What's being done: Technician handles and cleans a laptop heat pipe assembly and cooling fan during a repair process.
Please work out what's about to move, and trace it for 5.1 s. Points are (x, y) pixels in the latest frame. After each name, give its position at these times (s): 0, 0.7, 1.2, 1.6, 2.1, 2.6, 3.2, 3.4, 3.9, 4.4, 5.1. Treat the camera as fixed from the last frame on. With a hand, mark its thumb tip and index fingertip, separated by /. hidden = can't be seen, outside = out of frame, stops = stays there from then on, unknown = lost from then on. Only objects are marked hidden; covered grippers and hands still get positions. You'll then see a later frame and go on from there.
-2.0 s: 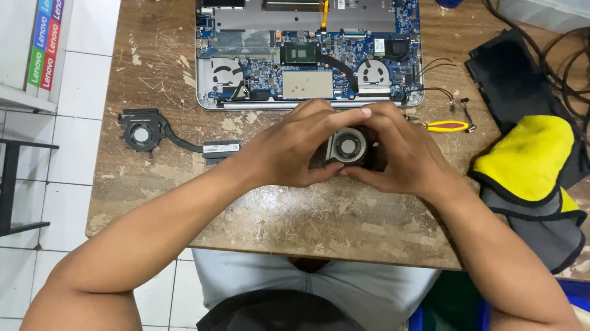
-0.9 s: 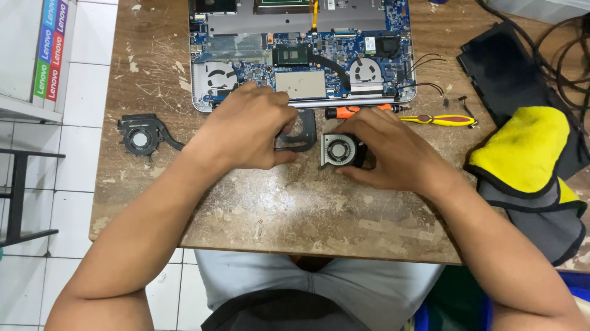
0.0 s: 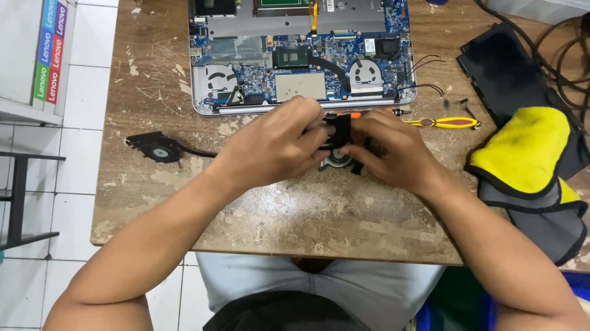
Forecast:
copper heat pipe assembly with attached fan: (242, 151) (245, 143) (253, 137) (257, 133) (250, 133) (251, 134) (250, 136) (251, 137) (254, 140) (254, 142) (253, 150)
small black cleaning brush: (357, 166) (357, 166) (357, 166) (357, 166) (358, 159) (362, 161) (380, 149) (385, 118) (384, 143) (369, 132) (347, 167)
left hand: (318, 150)/(311, 138) (336, 132)/(321, 145) (339, 147)/(334, 114) (318, 130)/(332, 108) (303, 125)/(314, 116) (297, 130)/(326, 108) (319, 133)/(331, 120) (307, 134)/(336, 124) (313, 145)/(344, 126) (326, 145)/(315, 130) (321, 150)/(314, 132)
right hand: (341, 149)/(345, 131) (352, 138)/(355, 131) (359, 133)/(360, 127) (361, 125)/(357, 128) (373, 153)/(357, 140) (371, 168)/(370, 158) (379, 157)/(378, 150) (380, 123)/(386, 118) (382, 148)/(389, 151) (358, 144)/(363, 128) (348, 172)/(343, 169)

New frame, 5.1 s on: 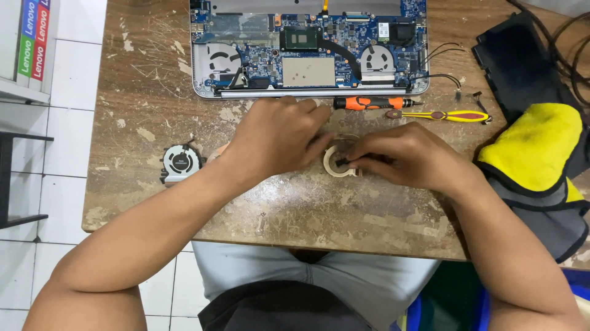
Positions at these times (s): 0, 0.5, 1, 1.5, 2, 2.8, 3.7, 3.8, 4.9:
copper heat pipe assembly with attached fan: (257, 139) (261, 144) (264, 150) (271, 156) (274, 149) (268, 139) (264, 137) (265, 137) (254, 130)
loose laptop cooling fan: hidden hidden (285, 110) (277, 124) (284, 83) (269, 68) (258, 61) stops
small black cleaning brush: (354, 160) (350, 169) (353, 173) (365, 175) (366, 156) (356, 139) (351, 137) (353, 136) (378, 117)
left hand: (326, 141)/(320, 121) (305, 119)/(297, 101) (285, 115)/(283, 110) (269, 92)/(273, 105) (278, 56)/(285, 53) (250, 39)/(262, 31) (251, 32)/(253, 24) (277, 47)/(269, 31) (282, 126)/(316, 130)
right hand: (355, 165)/(350, 162) (354, 172)/(351, 168) (355, 180)/(349, 174) (358, 185)/(349, 180) (359, 165)/(351, 157) (356, 145)/(352, 133) (355, 143)/(351, 132) (355, 143)/(351, 132) (364, 128)/(358, 116)

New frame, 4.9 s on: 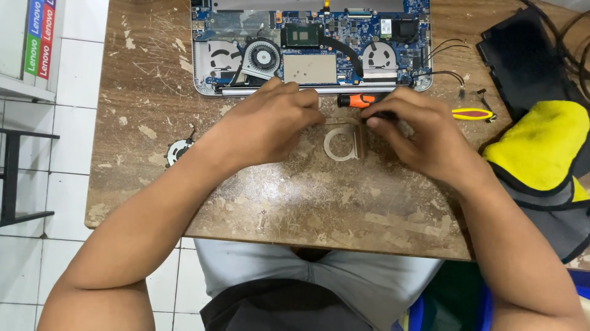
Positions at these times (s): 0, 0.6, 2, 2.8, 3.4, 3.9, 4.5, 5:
copper heat pipe assembly with attached fan: (256, 129) (259, 131) (261, 124) (264, 121) stops
small black cleaning brush: (382, 116) (367, 138) (358, 131) (357, 138) (376, 152) (369, 151) (375, 124) (373, 131)
left hand: (285, 124)/(319, 129) (311, 133)/(321, 131) (316, 126)/(323, 125) (308, 132)/(315, 131) (324, 148)/(321, 129) (324, 149)/(329, 126) stops
right hand: (367, 127)/(361, 115) (355, 147)/(348, 142) (338, 133)/(337, 126) (335, 138)/(333, 134) (357, 152)/(359, 153) (350, 154)/(351, 148) (359, 123)/(356, 118) (354, 131)/(352, 125)

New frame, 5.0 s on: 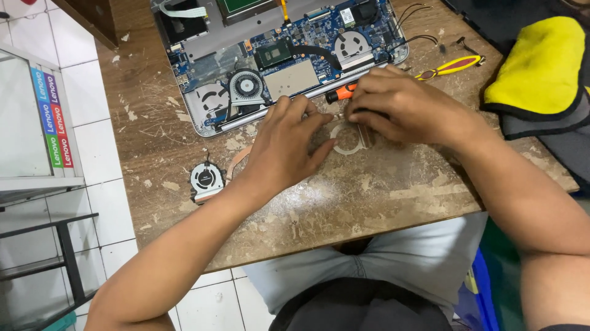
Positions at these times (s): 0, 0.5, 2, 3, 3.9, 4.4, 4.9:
small black cleaning brush: (369, 112) (372, 124) (370, 101) (373, 99) (374, 120) stops
right hand: (351, 119)/(347, 114) (351, 135)/(348, 129) (354, 104)/(355, 98) (357, 107)/(362, 102) (355, 130)/(355, 128) stops

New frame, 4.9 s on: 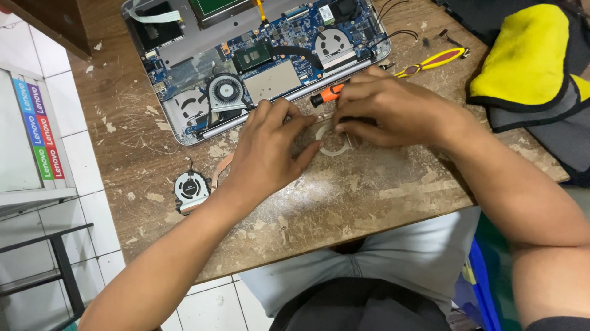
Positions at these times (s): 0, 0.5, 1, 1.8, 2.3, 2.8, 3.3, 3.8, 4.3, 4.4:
small black cleaning brush: (355, 120) (341, 124) (353, 116) (358, 136) (341, 131) (349, 148) (354, 149) (355, 126) (358, 150) (357, 144)
left hand: (316, 146)/(311, 124) (321, 145)/(313, 123) (321, 147)/(313, 123) (320, 142)/(313, 122) (317, 141)/(308, 130) (306, 136)/(309, 129) (308, 134)/(310, 128) (318, 146)/(312, 125) stops
right hand: (337, 130)/(339, 126) (318, 135)/(313, 132) (335, 124)/(331, 119) (340, 153)/(339, 149) (321, 138)/(316, 135) (327, 162)/(323, 164) (334, 165)/(329, 167) (340, 130)/(342, 126) (343, 160)/(346, 164) (342, 151)/(341, 153)

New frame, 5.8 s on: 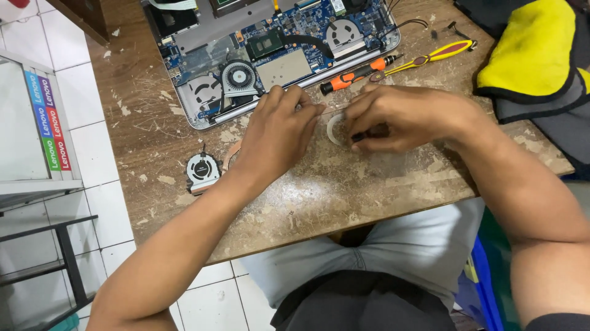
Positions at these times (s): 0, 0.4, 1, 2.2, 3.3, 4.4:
small black cleaning brush: (367, 135) (364, 101) (364, 101) (354, 100) (357, 98) (348, 107)
left hand: (312, 118)/(318, 115) (305, 111)/(313, 96) (302, 117)/(318, 96) stops
right hand: (357, 147)/(352, 148) (347, 108)/(338, 103) (347, 107)/(341, 102) (332, 107)/(332, 101) (344, 101)/(342, 99) (346, 105)/(345, 104)

